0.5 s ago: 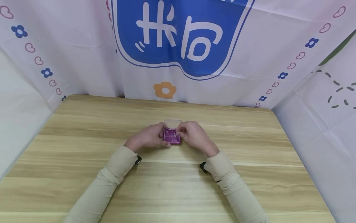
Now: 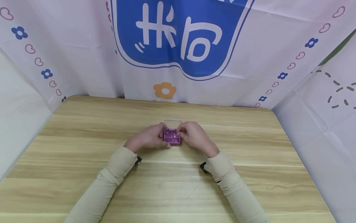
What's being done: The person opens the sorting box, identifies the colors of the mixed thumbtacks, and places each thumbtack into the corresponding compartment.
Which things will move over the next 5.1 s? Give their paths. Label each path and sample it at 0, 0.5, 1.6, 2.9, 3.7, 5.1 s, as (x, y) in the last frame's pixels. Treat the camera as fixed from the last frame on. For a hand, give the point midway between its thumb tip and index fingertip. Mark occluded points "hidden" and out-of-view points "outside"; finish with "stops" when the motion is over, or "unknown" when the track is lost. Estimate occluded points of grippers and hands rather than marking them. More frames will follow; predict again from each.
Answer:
round metallic thumbtack: hidden hidden hidden (207, 134) (207, 129) (189, 131)
right hand: (173, 134) (176, 132) (196, 127) (202, 136) (202, 130) (183, 131)

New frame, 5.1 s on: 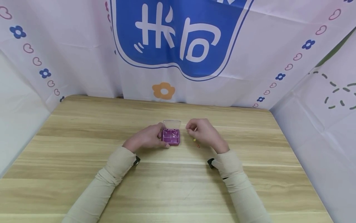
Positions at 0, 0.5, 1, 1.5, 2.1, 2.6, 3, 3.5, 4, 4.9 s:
round metallic thumbtack: (187, 131) (181, 133) (178, 132) stops
right hand: (182, 131) (176, 133) (174, 133) (174, 133) (179, 132) (187, 131) (194, 130) (201, 135) unknown

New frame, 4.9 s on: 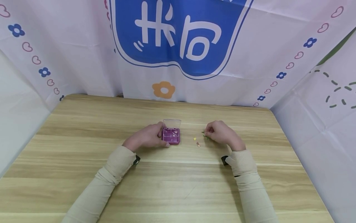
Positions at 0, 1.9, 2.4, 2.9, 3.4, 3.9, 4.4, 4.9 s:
gold thumbtack: (203, 132) (185, 133) (181, 136) (177, 138) (177, 139) stops
right hand: (200, 134) (181, 134) (175, 137) (173, 140) (173, 140) (173, 140) (174, 138) (178, 135)

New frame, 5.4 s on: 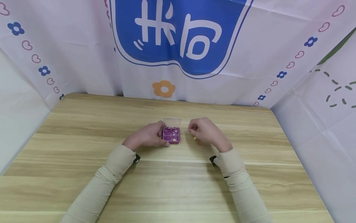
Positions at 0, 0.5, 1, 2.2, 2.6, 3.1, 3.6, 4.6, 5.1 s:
shiny gold thumbtack: (195, 138) (195, 138) (193, 137) (188, 130) (185, 131) (181, 134) (177, 136) stops
right hand: (184, 131) (189, 135) (189, 138) (183, 131) (181, 131) (177, 136) (173, 139) (172, 138) (176, 136)

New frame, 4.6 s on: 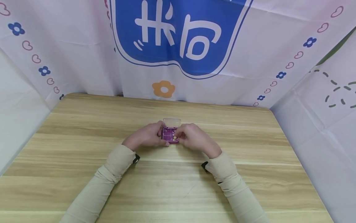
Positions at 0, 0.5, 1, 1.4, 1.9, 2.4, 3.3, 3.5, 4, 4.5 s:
silver thumbtack: hidden hidden hidden hidden hidden (202, 133) (198, 132) (198, 132) (200, 127) (196, 124)
right hand: (172, 138) (176, 136) (186, 128) (196, 127) (198, 131) (198, 132) (194, 132) (194, 132) (195, 126) (192, 124)

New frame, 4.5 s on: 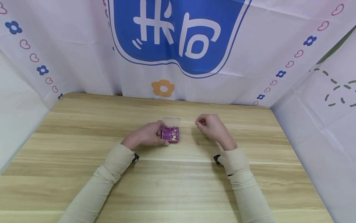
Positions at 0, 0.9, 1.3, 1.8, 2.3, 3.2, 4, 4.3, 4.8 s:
silver thumbtack: (196, 123) (177, 125) (171, 127) (167, 128) (166, 130) stops
right hand: (191, 124) (172, 127) (167, 128) (163, 129) (163, 130) (164, 132) (184, 124) (191, 123) (199, 135)

